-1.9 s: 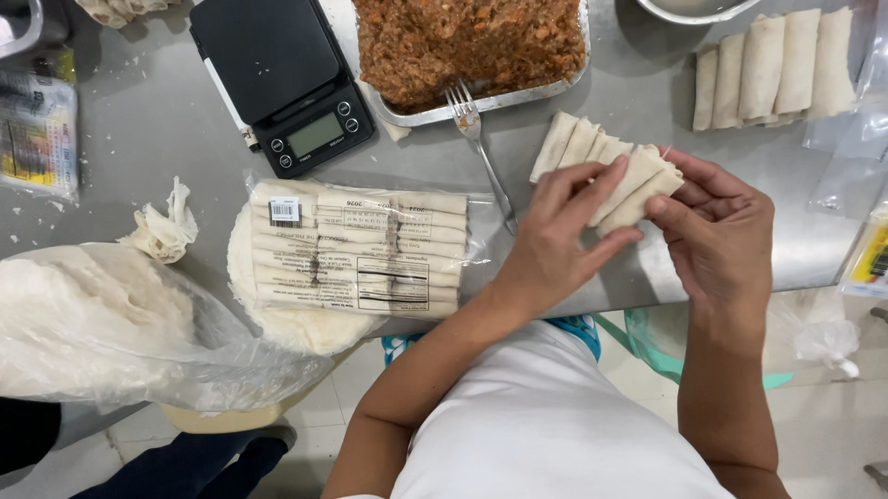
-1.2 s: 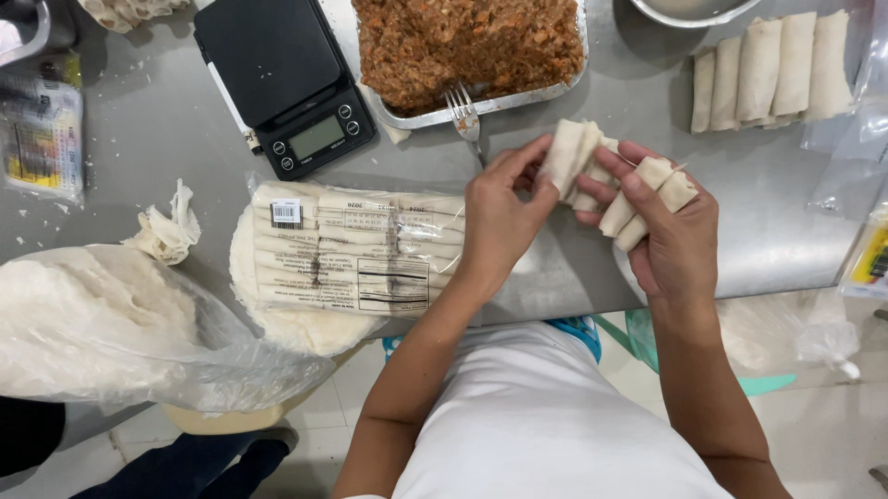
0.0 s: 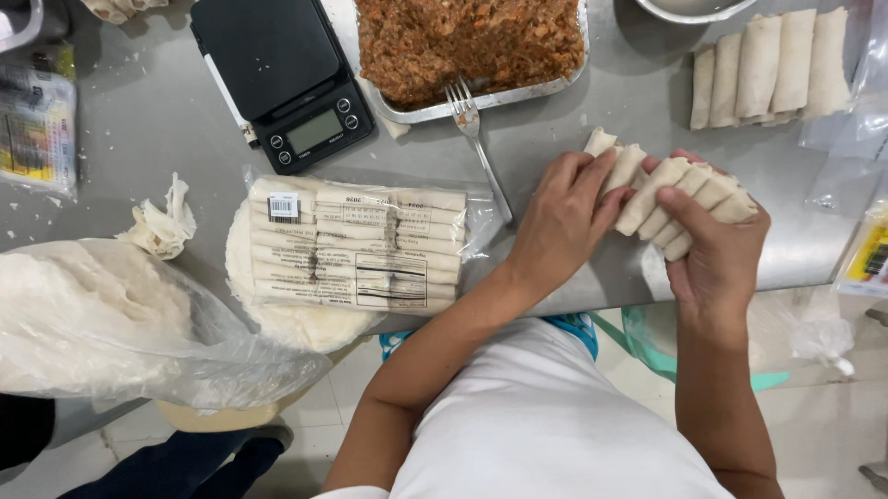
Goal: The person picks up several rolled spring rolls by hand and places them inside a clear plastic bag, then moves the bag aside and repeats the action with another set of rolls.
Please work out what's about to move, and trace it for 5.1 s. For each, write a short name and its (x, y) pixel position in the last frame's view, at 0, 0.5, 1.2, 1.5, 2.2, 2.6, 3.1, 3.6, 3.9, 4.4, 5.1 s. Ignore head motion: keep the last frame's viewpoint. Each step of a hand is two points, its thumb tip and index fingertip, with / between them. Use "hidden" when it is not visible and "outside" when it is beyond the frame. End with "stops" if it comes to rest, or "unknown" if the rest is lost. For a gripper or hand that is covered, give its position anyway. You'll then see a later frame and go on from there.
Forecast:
bunch of spring rolls: (684, 207) (674, 204) (673, 205) (656, 197) (585, 213) (613, 222) (491, 246) (447, 235) (412, 241) stops
clear plastic bag filled with spring rolls: (362, 245) (362, 245) (362, 245) (362, 245) (362, 245) (362, 245) (353, 248) (347, 248) (340, 250) (346, 248) (350, 242)
left hand: (614, 189)/(615, 149) (622, 206)/(624, 157) (582, 175)/(589, 134) (608, 189)/(609, 148) (593, 210)/(581, 158) (518, 271)/(516, 230) (461, 275)/(474, 242) (475, 254)/(486, 214) (475, 259)/(484, 225) (475, 258)/(480, 226) (472, 252)/(477, 214)
right hand: (657, 190)/(676, 161) (664, 194)/(679, 162) (658, 193)/(671, 157) (646, 191)/(663, 153) (617, 243)/(652, 143) (629, 257)/(646, 188) (509, 270)/(508, 208) (477, 267)/(481, 227) (439, 258)/(440, 233) (457, 234)/(446, 201) (487, 237)/(501, 187)

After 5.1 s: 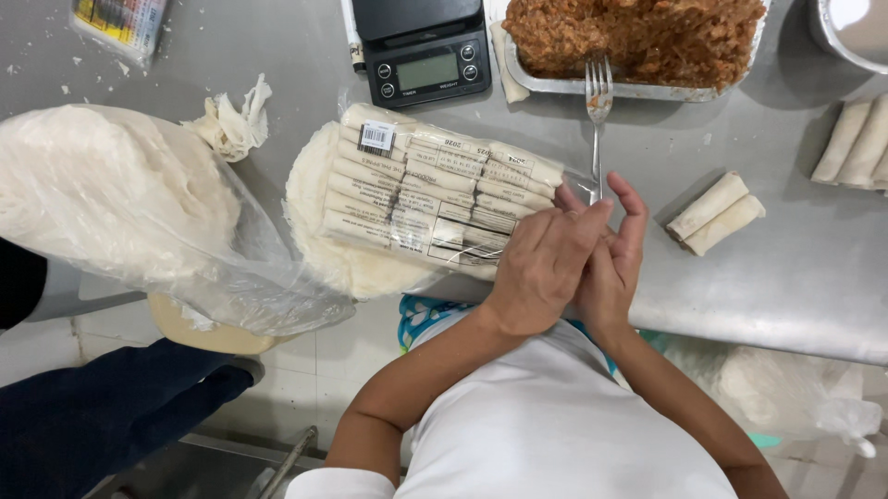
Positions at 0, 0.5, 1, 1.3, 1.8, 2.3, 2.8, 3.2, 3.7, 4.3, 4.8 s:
pair of spring rolls: (715, 213) (715, 213) (737, 211) (730, 219) (683, 231) (636, 266) (616, 268) (570, 284) (543, 272) (524, 286) (501, 273)
left hand: (587, 235)/(608, 198) (667, 232)/(671, 192) (724, 231)/(736, 177) (714, 242)/(728, 186) (661, 248)/(681, 206) (562, 281)/(603, 267) (563, 276)/(558, 251) (531, 292)/(521, 266) (540, 326)/(548, 325) (538, 325)/(545, 322) (546, 308)/(560, 292)
right hand: (591, 225)/(620, 179) (745, 212)/(742, 197) (740, 231)/(776, 200) (736, 235)/(775, 184) (699, 253)/(724, 174) (662, 284)/(646, 247) (647, 269)/(618, 243) (595, 274)/(564, 257) (561, 275)/(554, 251) (559, 298)/(557, 273) (534, 285)/(540, 283)

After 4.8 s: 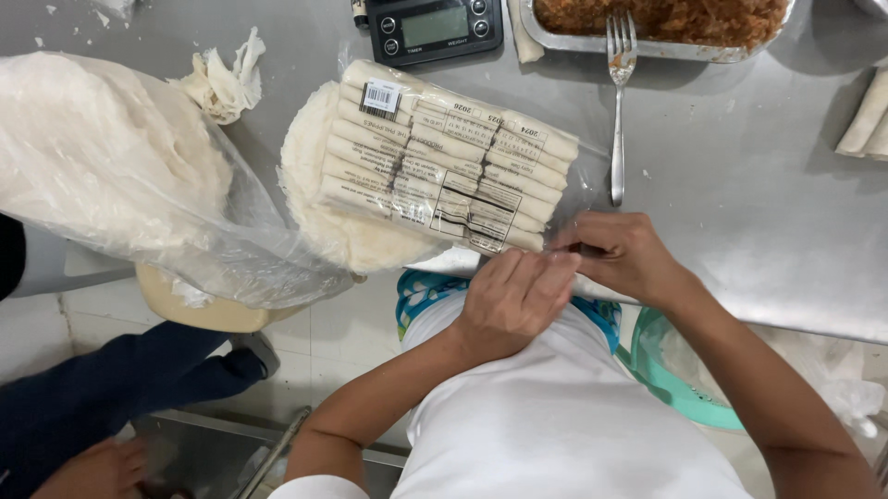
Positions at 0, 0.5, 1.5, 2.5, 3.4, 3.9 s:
clear plastic bag filled with spring rolls: (450, 162) (449, 160) (444, 198) (644, 383) (667, 354) (704, 282)
left hand: (560, 275)/(576, 257) (577, 277)/(583, 245) (447, 321)/(436, 274) (511, 427)/(492, 453) (615, 356)/(618, 266) (629, 333)/(630, 247)
right hand: (545, 255)/(551, 252) (552, 239)/(557, 239) (564, 274)/(541, 256) unknown

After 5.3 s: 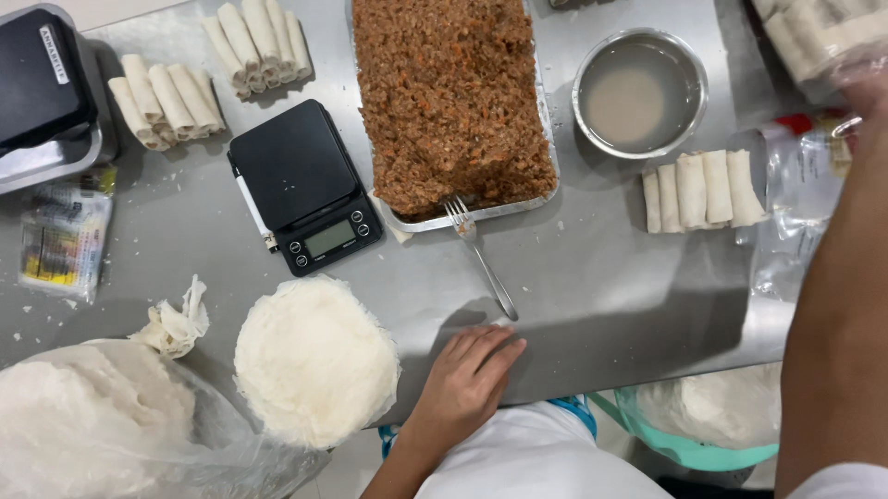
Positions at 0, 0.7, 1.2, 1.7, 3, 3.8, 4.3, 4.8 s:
clear plastic bag with yellow and red label: hidden (865, 139) (810, 141) (844, 145) (640, 386) (360, 342) stops
left hand: (504, 359)/(520, 343) (505, 345)/(522, 332) (499, 350)/(513, 339) (487, 340)/(507, 321) (649, 452)/(702, 409) (466, 389)/(434, 363) (445, 380)/(428, 365) (416, 381)/(412, 379)

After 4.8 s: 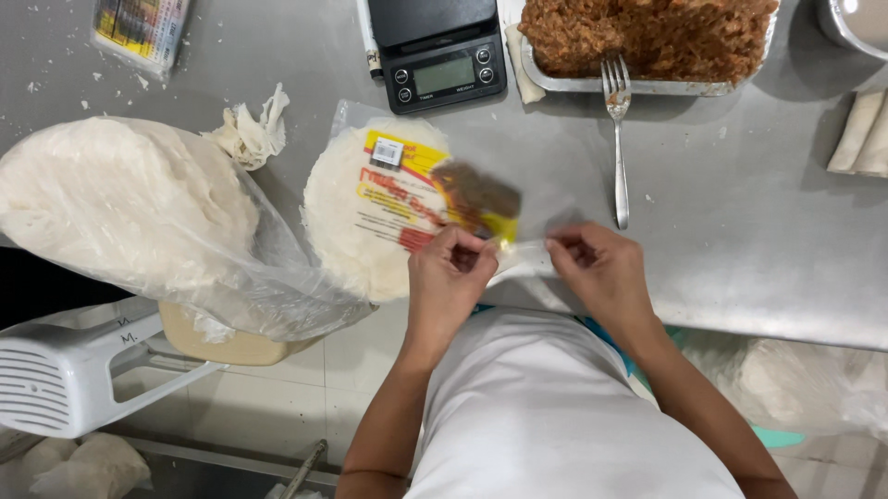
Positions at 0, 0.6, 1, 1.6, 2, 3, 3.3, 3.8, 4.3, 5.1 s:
clear plastic bag with yellow and red label: (438, 202) (502, 245) (567, 243) (458, 215) (461, 205) stops
bunch of spring rolls: (863, 134) (863, 134) (863, 134) (863, 134) (863, 134) (720, 216) (753, 246) (736, 248) (746, 248) (802, 284)
left hand: (501, 254)/(497, 250) (624, 336)/(617, 339) (526, 239)/(508, 208) (328, 158)/(335, 164) (872, 178)/(852, 110) (754, 188)/(769, 142) (824, 241)/(839, 196) (829, 253)/(837, 191) (814, 253)/(821, 192) (850, 308)/(878, 256)
right hand: (546, 245)/(552, 231) (468, 216)/(433, 211) (539, 161)/(453, 158) (704, 303)/(645, 266) outside (800, 236)/(848, 199) (869, 264)/outside (822, 266)/(867, 211) (838, 270)/(887, 218) outside

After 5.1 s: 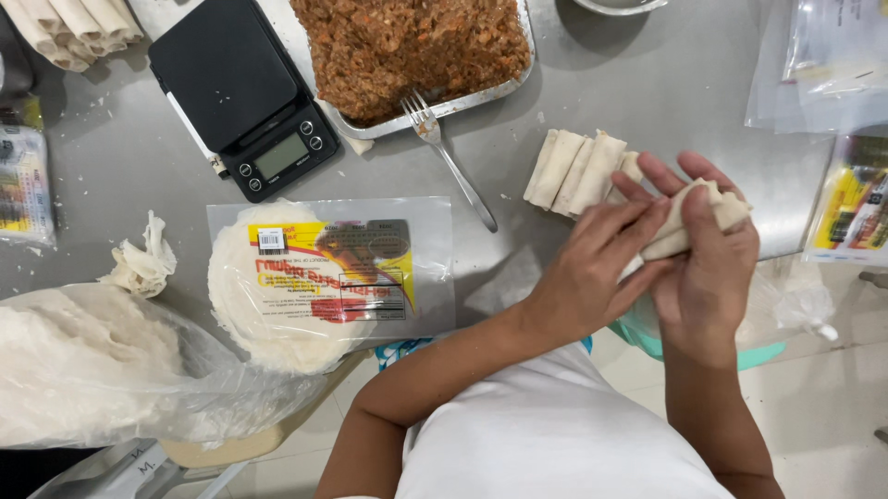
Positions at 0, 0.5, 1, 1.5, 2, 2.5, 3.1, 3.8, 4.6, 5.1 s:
bunch of spring rolls: (690, 219) (647, 206) (640, 208) (660, 212) (653, 211) (648, 208) (675, 217) (608, 223) (561, 241) (534, 281)
left hand: (665, 259)/(663, 207) (620, 219)/(614, 170) (551, 179)/(545, 139) (590, 197)/(593, 159) (581, 191)/(573, 157) (598, 203)/(598, 165) (593, 193)/(593, 152) (553, 223)/(560, 186) (472, 334)/(438, 294) (398, 322)/(375, 301)
right hand: (693, 187)/(691, 165) (642, 186)/(649, 154) (624, 183)/(619, 160) (630, 196)/(643, 162) (628, 192)/(637, 161) (634, 194)/(646, 160) (663, 207)/(667, 168) (591, 236)/(603, 190) (557, 290)/(569, 221) (542, 318)/(525, 252)

